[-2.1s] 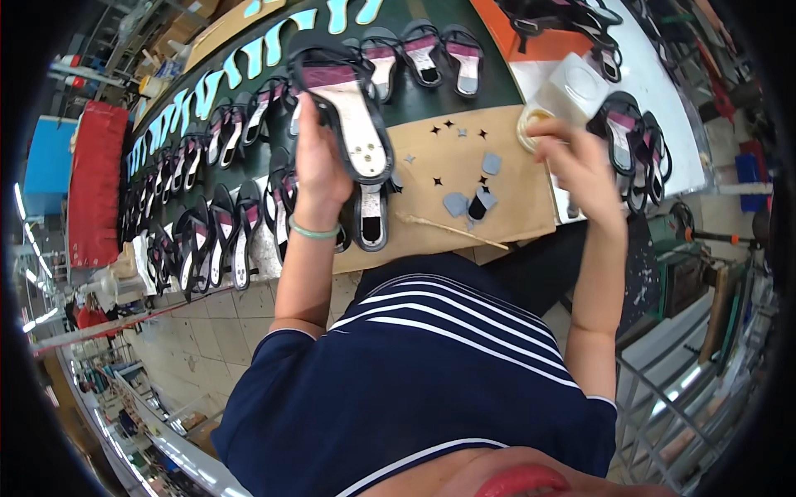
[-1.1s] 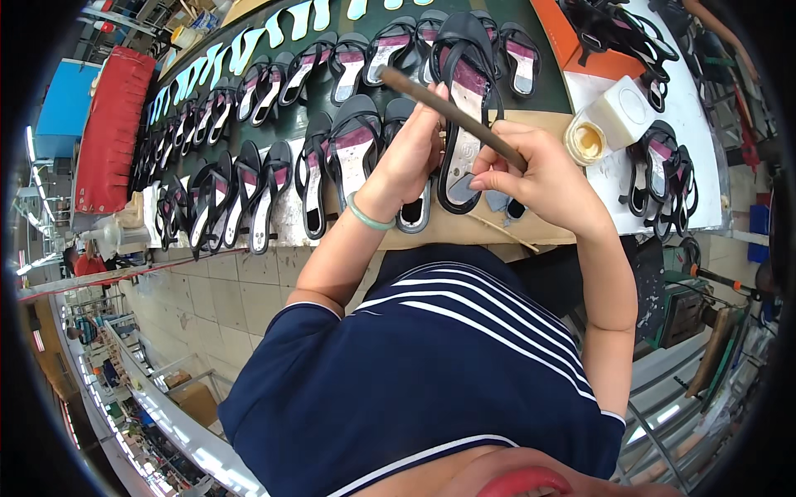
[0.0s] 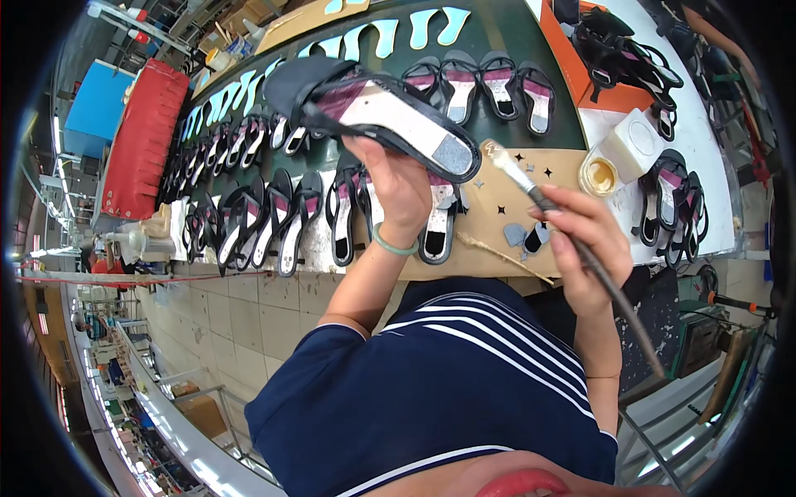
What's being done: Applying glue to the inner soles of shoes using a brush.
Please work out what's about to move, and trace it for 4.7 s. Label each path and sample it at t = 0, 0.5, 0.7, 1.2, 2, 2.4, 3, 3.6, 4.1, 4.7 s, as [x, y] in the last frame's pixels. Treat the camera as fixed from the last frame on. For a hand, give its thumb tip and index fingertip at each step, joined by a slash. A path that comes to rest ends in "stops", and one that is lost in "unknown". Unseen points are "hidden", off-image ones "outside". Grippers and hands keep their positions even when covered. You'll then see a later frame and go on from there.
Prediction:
black sandal with purple and white insole: [371, 117] [361, 121] [357, 126] [353, 131] [511, 131] [603, 198] [715, 183] [667, 93] [661, 93] [671, 101]
long-handled glue brush: [572, 248] [531, 255] [528, 256] [542, 263] [684, 277] [680, 299] [635, 301] stops
small gray heel pad: [453, 155] [438, 151] [436, 154] [439, 156] [491, 165] [575, 227] hidden hidden hidden hidden
left hand: [349, 145]/[369, 102] [338, 155]/[357, 112] [338, 160]/[357, 114] [336, 167]/[346, 116] [486, 94]/[534, 132] [595, 147]/[618, 203] [712, 151]/[721, 174] [671, 79]/[655, 88] [667, 81]/[654, 90] [682, 201]/[702, 187]
right hand: [554, 231]/[551, 215] [499, 225]/[495, 201] [497, 223]/[497, 200] [508, 226]/[516, 202] [703, 291]/[698, 280] [696, 304]/[695, 294] [653, 301]/[647, 298] [649, 296]/[641, 295] [651, 296]/[646, 294] [652, 296]/[647, 291]

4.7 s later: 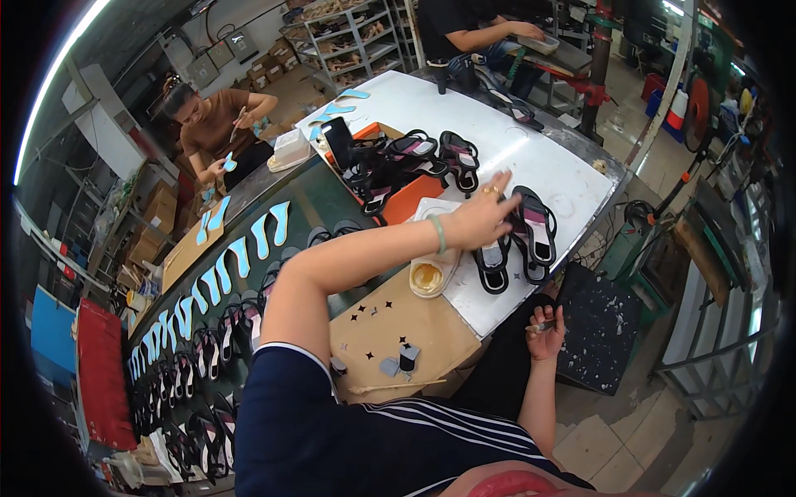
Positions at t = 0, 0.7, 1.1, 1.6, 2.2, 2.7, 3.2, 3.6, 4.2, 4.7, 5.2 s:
long-handled glue brush: [542, 327] [549, 321] [578, 322] [550, 158] [467, 139] [500, 162] [501, 159] [475, 128] [435, 137] [489, 129] [545, 125]
black sandal with purple and white insole: hidden hidden hidden [392, 148] [392, 148] [358, 143] [354, 144] [343, 120] [336, 130] [345, 138] [458, 142]
black sandal with purple and white insole: [408, 147] [408, 147] [408, 147] [408, 147] [408, 147] [408, 147] [408, 147] [408, 147] [407, 146] [414, 111] [543, 147]
left hand: [507, 229]/[517, 198] [278, 351]/[272, 308] [262, 321]/[260, 286] [365, 152]/[373, 145] [344, 150]/[338, 144] [364, 151]/[349, 143] [354, 146]/[343, 142] [343, 144]/[329, 131] [329, 138]/[345, 133] [340, 150]/[349, 147] [441, 146]/[457, 144]
right hand: [562, 307]/[549, 312] [563, 307]/[552, 311] [598, 294]/[585, 303] [523, 118]/[518, 127] [461, 158]/[487, 158] [462, 165]/[478, 162] [463, 165]/[482, 163] [473, 146]/[490, 140] [419, 164]/[441, 144] [428, 118]/[453, 118] [549, 151]/[568, 161]

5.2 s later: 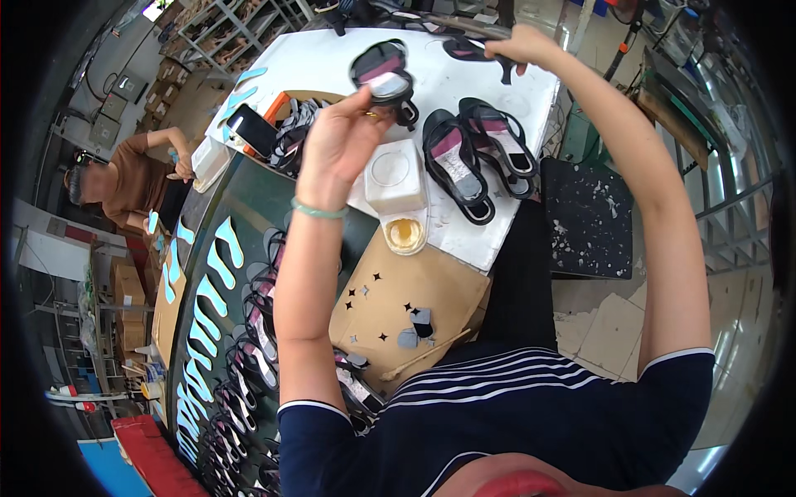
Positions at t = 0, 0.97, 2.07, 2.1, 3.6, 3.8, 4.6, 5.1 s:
long-handled glue brush: [473, 27] [539, 74] [375, 52] [367, 49] [481, 189] [463, 177] [438, 185] [478, 247]
black sandal with purple and white insole: [383, 76] [489, 91] [496, 97] stops
black sandal with purple and white insole: [480, 51] [523, 75] hidden hidden hidden [515, 93] stops
black sandal with speckled white insole: hidden hidden hidden hidden [310, 452] [289, 467] [247, 389] [334, 328]
left hand: [363, 88]/[381, 79] [526, 118]/[512, 110] [261, 264]/[264, 242] [246, 279]/[248, 256] [332, 465]/[309, 467] [296, 482]/[290, 472] [241, 435]/[243, 386] [311, 350]/[306, 326]
right hand: [487, 54]/[510, 59] [529, 95]/[549, 99] [392, 74]/[409, 63] [390, 70]/[406, 61] [469, 187]/[456, 186] [430, 206]/[426, 203] [411, 225]/[407, 228] [473, 240]/[454, 249]

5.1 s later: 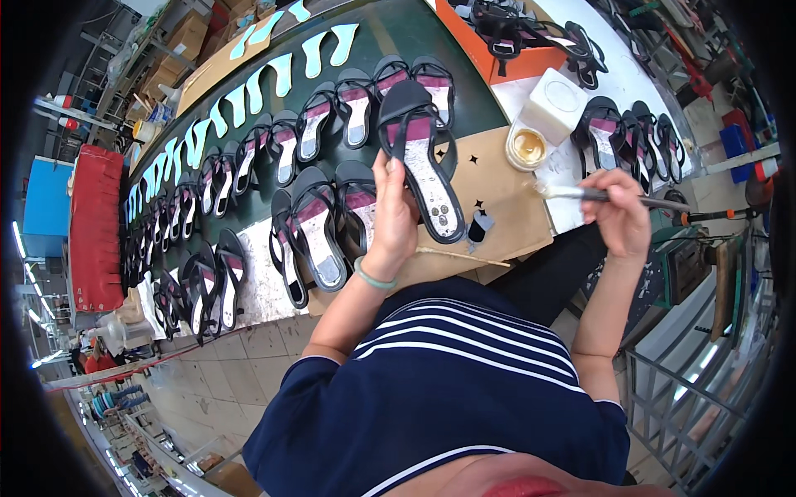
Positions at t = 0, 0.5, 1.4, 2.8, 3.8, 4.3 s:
long-handled glue brush: [616, 198] [571, 196] [512, 206] [505, 177] [505, 178] [528, 161]
black sandal with speckled white insole: [422, 162] [446, 155] [449, 156] stops
left hand: [396, 159]/[401, 138] [436, 160]/[423, 135] [421, 139]/[433, 140] [423, 139]/[428, 138] [425, 137]/[434, 138] [426, 140]/[438, 140]
right hand: [617, 189]/[598, 183] [539, 175]/[528, 158] [484, 172]/[482, 158] [477, 150]/[475, 139] [467, 153]/[463, 140] [478, 148]/[470, 137]

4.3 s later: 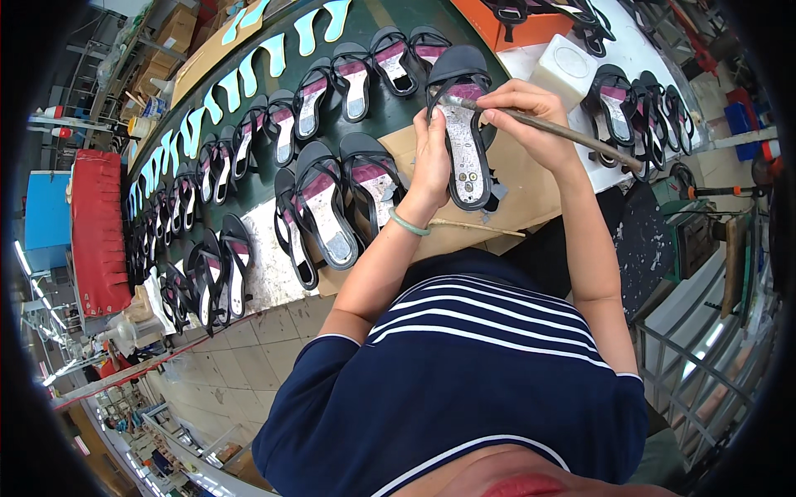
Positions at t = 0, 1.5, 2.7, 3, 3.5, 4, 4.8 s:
long-handled glue brush: [542, 127] [503, 162] [483, 189] [481, 186] [479, 191] [470, 188] [466, 195]
black sandal with speckled white insole: [463, 128] [454, 119] [439, 96] [432, 95] [428, 95] stops
left hand: [434, 108]/[445, 108] [423, 114]/[434, 105] [430, 130]/[416, 115] [422, 127]/[413, 114] [414, 128]/[418, 113] [419, 127]/[423, 114] [449, 149]/[451, 122]
right hand: [490, 114]/[480, 103] [482, 124]/[487, 111] [460, 136]/[476, 123] [461, 133]/[473, 117] [457, 141]/[468, 120] [455, 131]/[464, 116] [451, 136]/[465, 135]

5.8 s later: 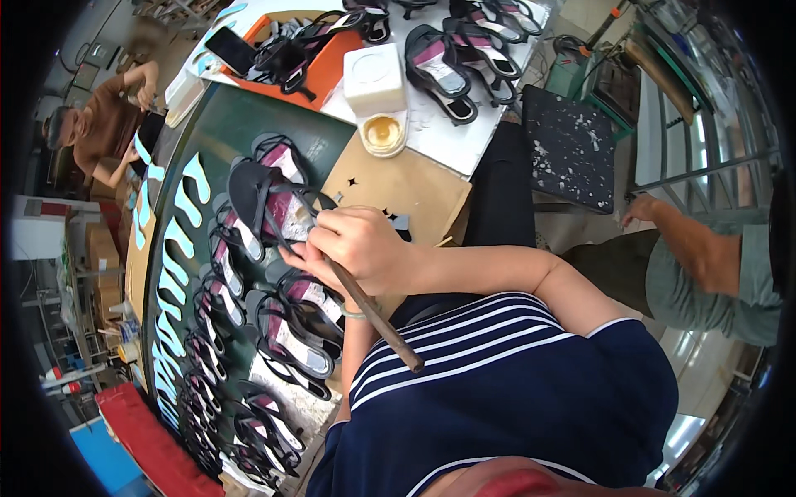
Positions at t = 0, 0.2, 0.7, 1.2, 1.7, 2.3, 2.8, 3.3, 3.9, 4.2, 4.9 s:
long-handled glue brush: [361, 298] [446, 235] [461, 80] [433, 73] [462, 91] [421, 166] [399, 148] [383, 125] [390, 162] [404, 188] [428, 219]
black sandal with speckled white insole: [281, 209] [291, 214] [284, 232] [288, 233] [292, 222] [322, 207] [331, 210] [332, 215] [322, 221] stops
left hand: [319, 240]/[299, 233] [315, 242]/[284, 237] [268, 255]/[267, 246] [274, 263]/[271, 238] [273, 260]/[273, 224] [272, 244]/[297, 194] [271, 242]/[300, 189] [269, 247]/[298, 193] [261, 251]/[294, 198] stops
right hand: [312, 253]/[327, 249] [338, 236]/[354, 239] [420, 103]/[416, 99] [401, 106]/[395, 103] [435, 103]/[429, 106] [400, 175]/[382, 170] [360, 171]/[349, 165] [355, 159]/[348, 157] [367, 186]/[356, 186] [373, 208]/[366, 208] [401, 244]/[393, 244]

